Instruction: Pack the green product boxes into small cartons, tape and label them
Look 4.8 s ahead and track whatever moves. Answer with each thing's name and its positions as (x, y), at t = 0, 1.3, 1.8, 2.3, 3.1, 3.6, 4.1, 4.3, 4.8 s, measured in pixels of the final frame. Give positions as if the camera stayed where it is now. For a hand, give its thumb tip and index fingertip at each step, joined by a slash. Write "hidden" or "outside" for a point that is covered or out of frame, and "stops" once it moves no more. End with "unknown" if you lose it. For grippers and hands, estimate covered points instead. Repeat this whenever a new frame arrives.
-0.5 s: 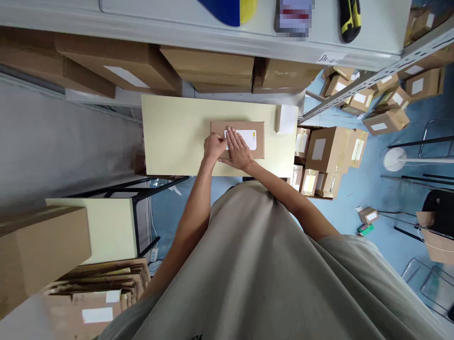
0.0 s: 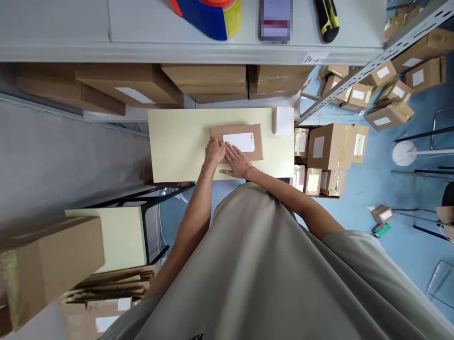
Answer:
taped carton with white shipping label: (238, 142) (239, 147) (253, 162) (251, 170) (327, 151) (313, 143) (310, 140) (310, 140) hidden
left hand: (219, 142)/(220, 141) (222, 160)/(213, 153) (232, 161)/(229, 159) (231, 167)/(229, 163) (317, 133)/(319, 131) (306, 135)/(313, 125) (269, 155)/(274, 152) (230, 164)/(234, 163) (115, 252)/(123, 239)
right hand: (217, 168)/(220, 147) (260, 152)/(262, 148) (271, 160)/(275, 168) (275, 170)/(273, 171) (331, 170)/(321, 179) unknown

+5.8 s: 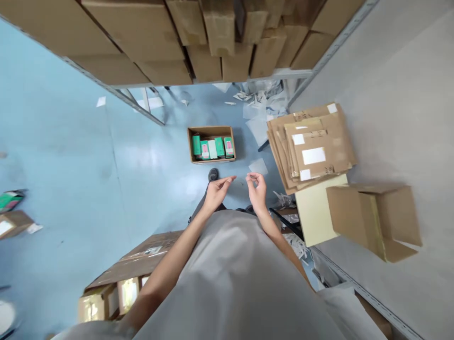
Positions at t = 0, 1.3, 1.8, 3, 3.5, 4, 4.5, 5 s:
green product box: (196, 145) (196, 145) (192, 151) (200, 149) (237, 181) (282, 278) outside outside
right hand: (248, 177)/(249, 175) (203, 151)/(203, 153) (200, 148)/(198, 152) (212, 155)/(206, 157) (245, 192)/(242, 191) (287, 299)/(279, 291) outside outside

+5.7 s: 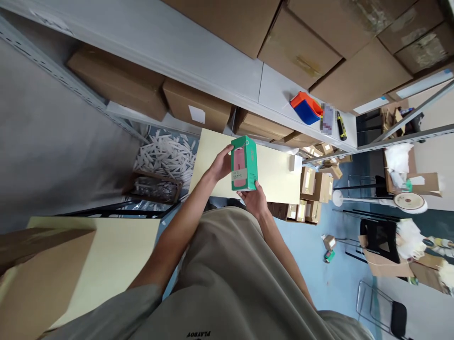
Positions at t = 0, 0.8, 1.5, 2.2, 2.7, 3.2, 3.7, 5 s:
green product box: (244, 163) (273, 157) (279, 156) (267, 157) (264, 157) (259, 160) (254, 162) (231, 174)
left hand: (235, 145)/(239, 147) (254, 160)/(252, 157) (269, 175)/(257, 169) (258, 177)/(251, 173) (253, 174)/(243, 171) (253, 179)/(240, 174) (235, 178)/(232, 177) (220, 187)/(218, 185)
right hand: (254, 180)/(243, 182) (277, 166)/(271, 162) (276, 164)/(278, 156) (268, 160)/(269, 151) (266, 145)/(268, 139) (259, 146)/(263, 144) (259, 146)/(260, 144) (231, 159)/(234, 153)

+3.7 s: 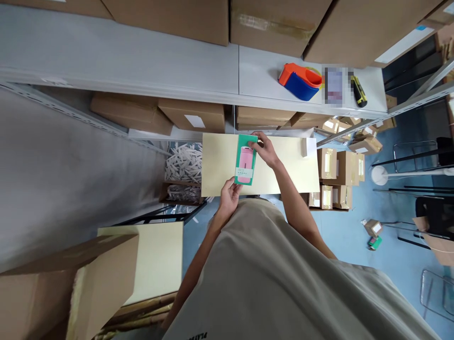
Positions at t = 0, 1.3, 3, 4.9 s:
green product box: (245, 160) (229, 172) (235, 167) (216, 152)
left hand: (233, 177)/(232, 176) (223, 187)/(220, 186) unknown
right hand: (247, 141)/(251, 138) (224, 160)/(228, 153) (243, 188)/(235, 183) (215, 141)/(215, 136)

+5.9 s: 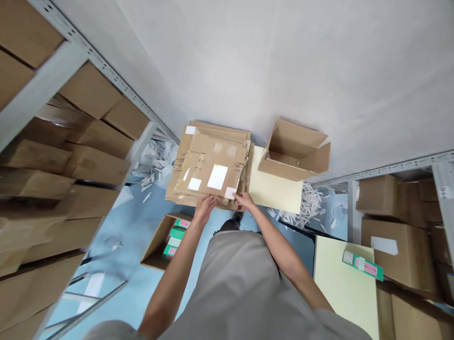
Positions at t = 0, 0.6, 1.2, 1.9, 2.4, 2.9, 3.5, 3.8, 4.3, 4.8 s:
small folding carton with handwriting: (216, 174) (217, 162) (359, 236) outside outside outside outside outside outside outside
left hand: (215, 196)/(211, 195) (206, 171)/(208, 171) (336, 222)/(333, 211) (389, 316)/(391, 309) (386, 309)/(375, 297) (373, 311)/(376, 300) (365, 304)/(373, 299) (375, 319)/(379, 319) (372, 311)/(372, 309) unknown
right hand: (228, 192)/(234, 198) (225, 189)/(230, 196) (392, 302)/(403, 300) outside outside outside outside outside outside outside/(357, 331)

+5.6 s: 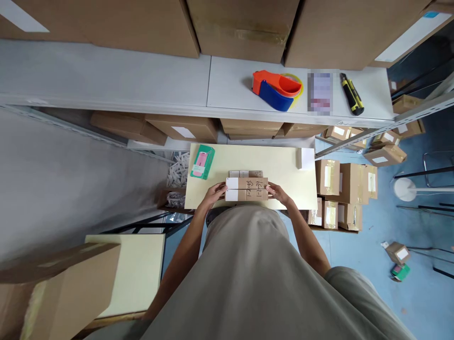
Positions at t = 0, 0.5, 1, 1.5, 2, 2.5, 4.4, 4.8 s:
orange and blue tape dispenser: (277, 91) (277, 91) (274, 89) (261, 121) (247, 182) (244, 196) (265, 182) (270, 182)
left hand: (229, 185)/(229, 182) (232, 168)/(232, 161) (259, 124)/(264, 117) (240, 168)/(242, 161) (239, 193)/(237, 188) (234, 196)/(231, 188) (228, 177)/(222, 173) (246, 180)/(245, 169)
right hand: (264, 185)/(261, 182) (263, 163)/(268, 159) (270, 101)/(277, 90) (256, 136)/(264, 127) (242, 193)/(243, 189) (244, 209)/(246, 199) (259, 189)/(272, 187) (266, 190)/(280, 190)

